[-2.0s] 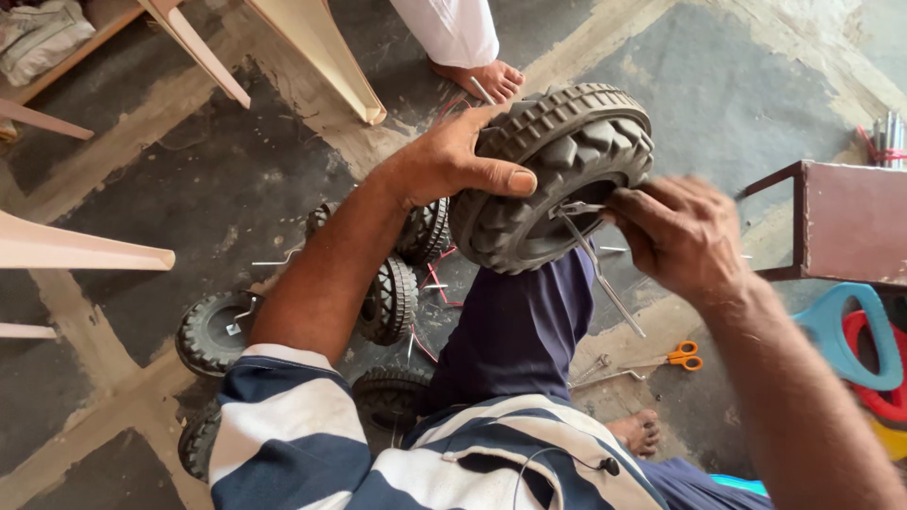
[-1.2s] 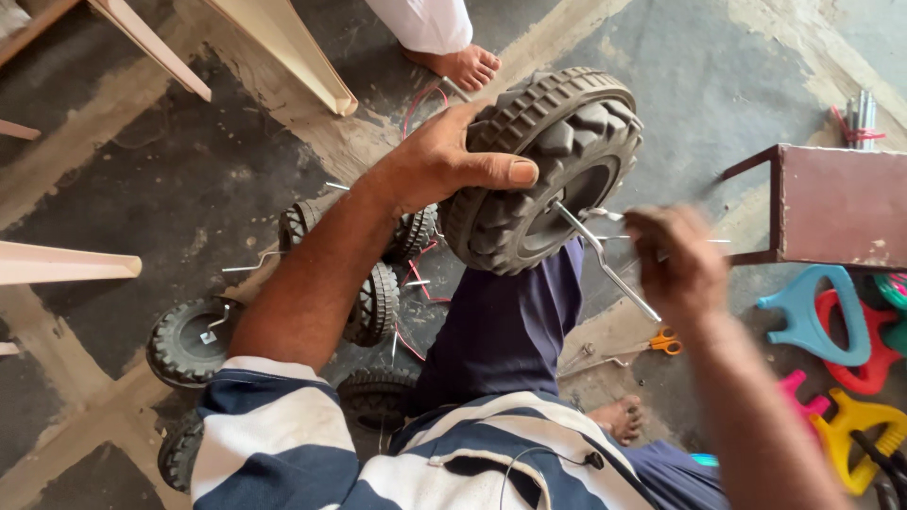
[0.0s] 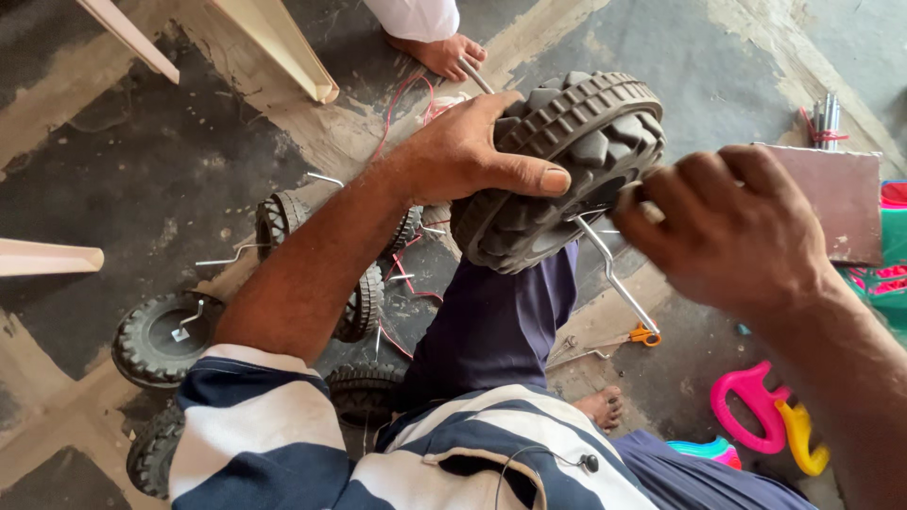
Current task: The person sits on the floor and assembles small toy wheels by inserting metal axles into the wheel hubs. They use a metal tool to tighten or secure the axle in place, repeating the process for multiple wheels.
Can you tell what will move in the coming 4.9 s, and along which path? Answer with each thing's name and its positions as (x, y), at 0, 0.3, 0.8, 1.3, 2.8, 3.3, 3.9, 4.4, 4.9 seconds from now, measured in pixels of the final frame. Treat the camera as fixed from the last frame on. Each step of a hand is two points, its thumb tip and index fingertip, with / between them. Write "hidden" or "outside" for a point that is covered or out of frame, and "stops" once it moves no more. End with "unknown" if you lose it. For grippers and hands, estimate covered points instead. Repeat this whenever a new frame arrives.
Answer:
black toy wheel with bent axle: (558, 173) (563, 170) (561, 169) (562, 175) (569, 185) (563, 183) (570, 188) (570, 179) (567, 188)
small steel wrench: (607, 210) (622, 205) (642, 210) (620, 198) (623, 211) (577, 245) (624, 208) (616, 218) (645, 218)
left hand: (551, 188)/(546, 128) (542, 198)/(544, 131) (551, 173)/(553, 130) (554, 187)/(549, 133) (555, 193)/(555, 144) (540, 181)/(557, 136) (550, 189)/(554, 135) (529, 190)/(555, 133) (534, 191)/(539, 128)
right hand: (639, 206)/(640, 198) (648, 216)/(660, 212) (651, 214)/(668, 210) (622, 202)/(666, 192) (622, 211)/(673, 199) (589, 251)/(578, 263) (620, 215)/(663, 190) (606, 220)/(644, 211) (640, 222)/(691, 210)

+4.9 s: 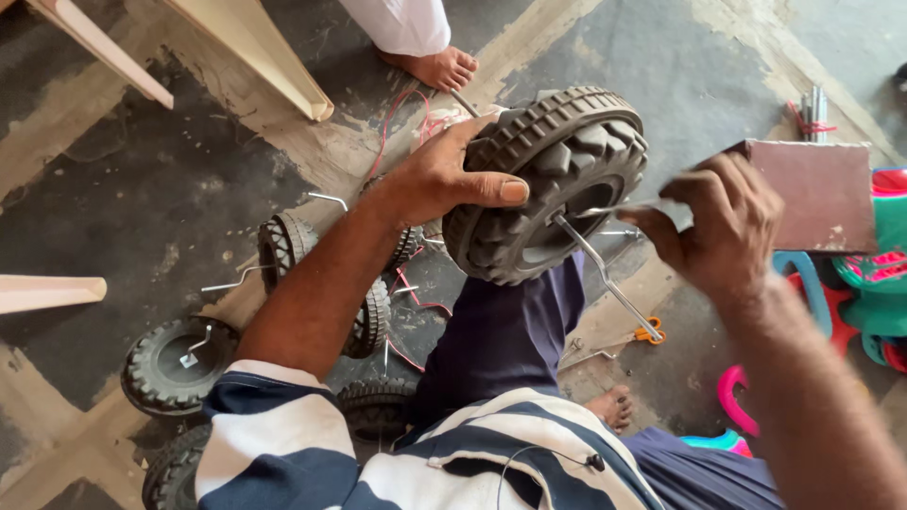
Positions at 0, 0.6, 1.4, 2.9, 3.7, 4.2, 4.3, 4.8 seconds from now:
small steel wrench: (624, 208) (609, 206) (615, 207) (632, 173) (628, 190) (637, 176) stops
left hand: (512, 191)/(515, 130) (520, 205)/(537, 154) (522, 182)/(540, 139) (470, 178)/(499, 131) (513, 176)/(536, 145) (505, 173)/(531, 139) (507, 175)/(529, 132) (465, 169)/(493, 116)
right hand: (619, 212)/(667, 197) (615, 194)/(646, 183) (616, 210)/(657, 191) (575, 208)/(645, 187) (624, 197)/(635, 173) (599, 198)/(634, 169) (599, 203)/(640, 170) (575, 206)/(629, 190)

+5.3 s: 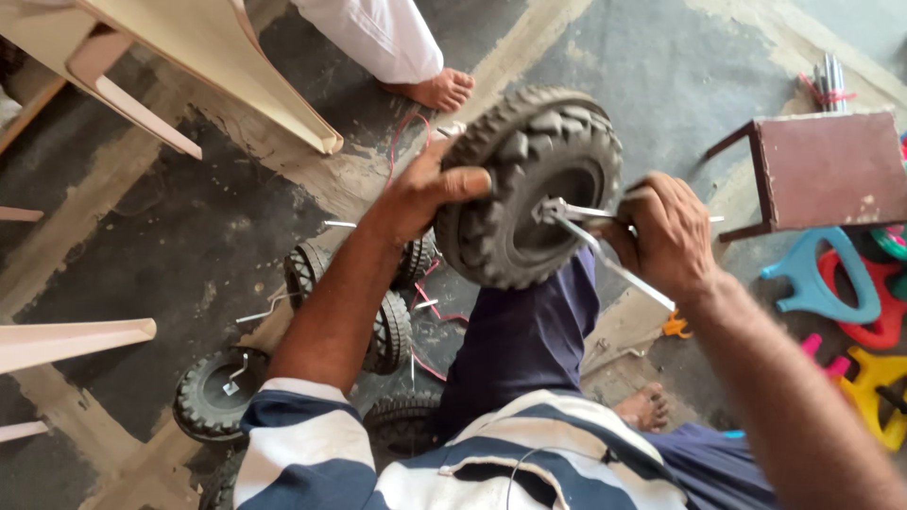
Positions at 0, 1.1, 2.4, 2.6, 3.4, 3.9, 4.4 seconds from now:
black toy wheel with bent axle: (529, 187) (536, 191) (623, 191) (625, 201) (686, 233) (691, 259) (710, 265)
small steel wrench: (592, 214) (592, 184) (593, 344) (594, 364) stops
left hand: (477, 179)/(499, 146) (491, 196)/(513, 144) (593, 163)/(598, 163) (605, 177)/(606, 179) (654, 215)/(663, 211) (658, 223)/(674, 230) (667, 225)/(690, 236)
right hand: (589, 225)/(624, 209) (584, 218)/(622, 193) (545, 363)/(547, 361) (563, 366)/(572, 360) (821, 308)/(836, 309) (745, 310)/(764, 299) (739, 296)/(767, 299)

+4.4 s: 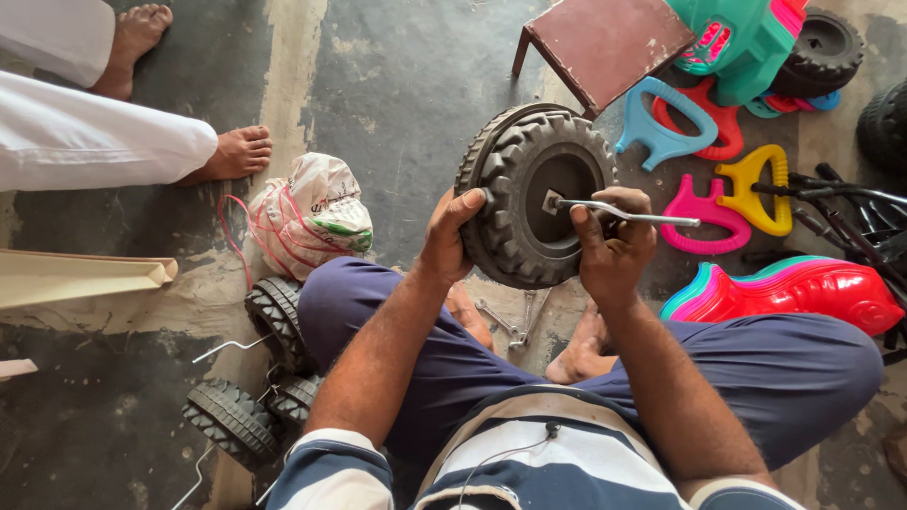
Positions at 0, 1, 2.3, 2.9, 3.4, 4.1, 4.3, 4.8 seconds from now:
black toy wheel with bent axle: (536, 195) (495, 217) (260, 296) (267, 289) (271, 297) (281, 302) stops
small steel wrench: (527, 312) (527, 312) (344, 256) (350, 253) (376, 268) (349, 268) stops
left hand: (472, 192)/(508, 175) (459, 198)/(452, 183) (217, 319)/(239, 251) (228, 310)/(243, 245) (217, 327)/(240, 263) (240, 322)/(260, 264) (248, 329)/(260, 269) (253, 329)/(260, 267)
right hand: (576, 205)/(600, 192) (546, 209)/(578, 193) (385, 237)/(331, 250) (363, 247)/(363, 227) (385, 269)/(390, 281) (358, 263)/(360, 242) (356, 265)/(360, 244) (360, 270)/(371, 242)

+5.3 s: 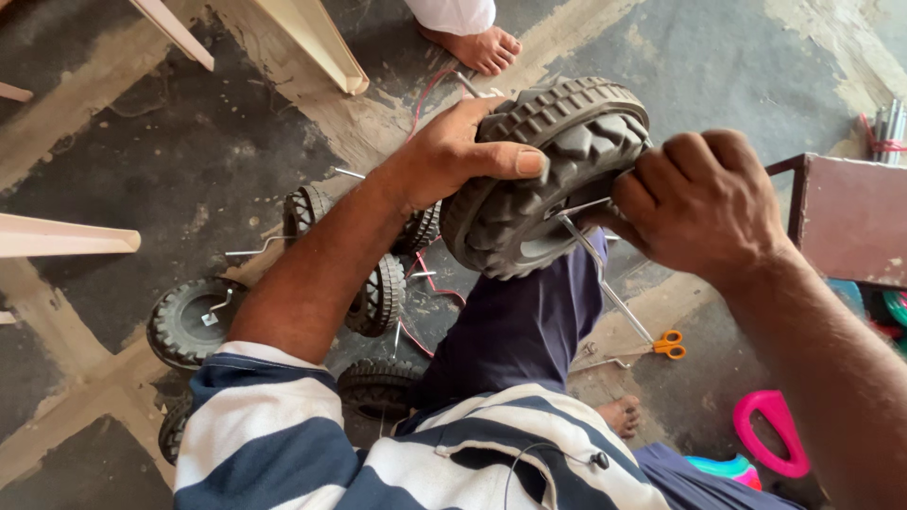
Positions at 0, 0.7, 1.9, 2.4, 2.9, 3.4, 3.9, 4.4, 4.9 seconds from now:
black toy wheel with bent axle: (546, 178) (524, 181) (497, 193) (501, 206) (504, 210) (517, 202) (479, 167) (219, 232) (230, 333)
small steel wrench: (592, 204) (577, 216) (559, 202) (556, 228) (556, 238) (568, 234) (637, 240) (564, 343) (527, 356)
left hand: (529, 164)/(539, 142) (448, 180)/(496, 130) (416, 177)/(456, 161) (441, 228)/(451, 179) (459, 247)/(454, 187) (486, 267)/(473, 198) (419, 212)/(407, 159) (244, 252)/(187, 191) (252, 373)/(229, 352)
right hand: (588, 204)/(642, 196) (553, 218)/(616, 225) (541, 207)/(589, 205) (547, 237)/(578, 244) (550, 241)/(571, 250) (559, 238)/(570, 255) (626, 256)/(616, 289) (553, 339)/(570, 348) (527, 364)/(536, 364)

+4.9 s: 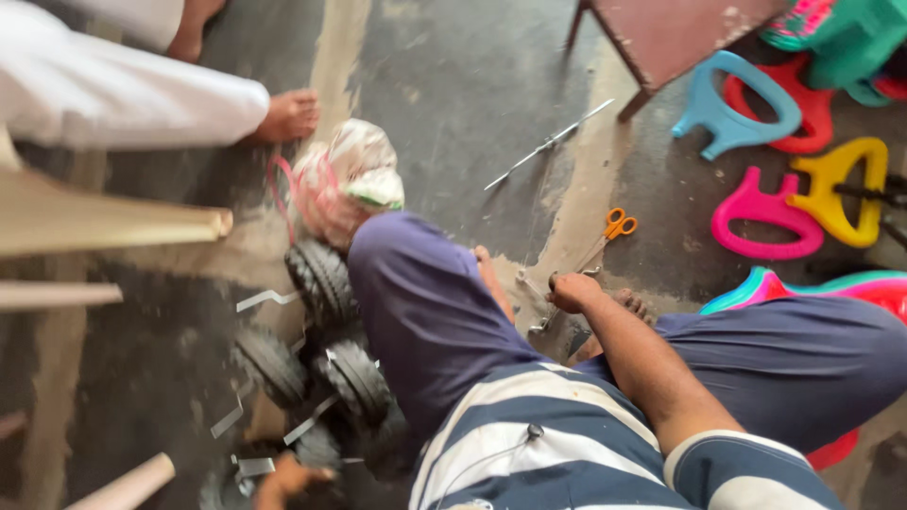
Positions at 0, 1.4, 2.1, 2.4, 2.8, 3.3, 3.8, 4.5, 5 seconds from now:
small steel wrench: (536, 290) (552, 300) stops
black toy wheel without axle: hidden hidden hidden (798, 193) (600, 209) stops
bent metal axle rod: (548, 144) (548, 144) (548, 144) (548, 144) (549, 128) (622, 192) (636, 208) (617, 240) (610, 244)
left hand: (344, 469)/(322, 465) (643, 106)/(658, 74) unknown
right hand: (539, 297)/(550, 290) (843, 146)/(903, 117) unknown

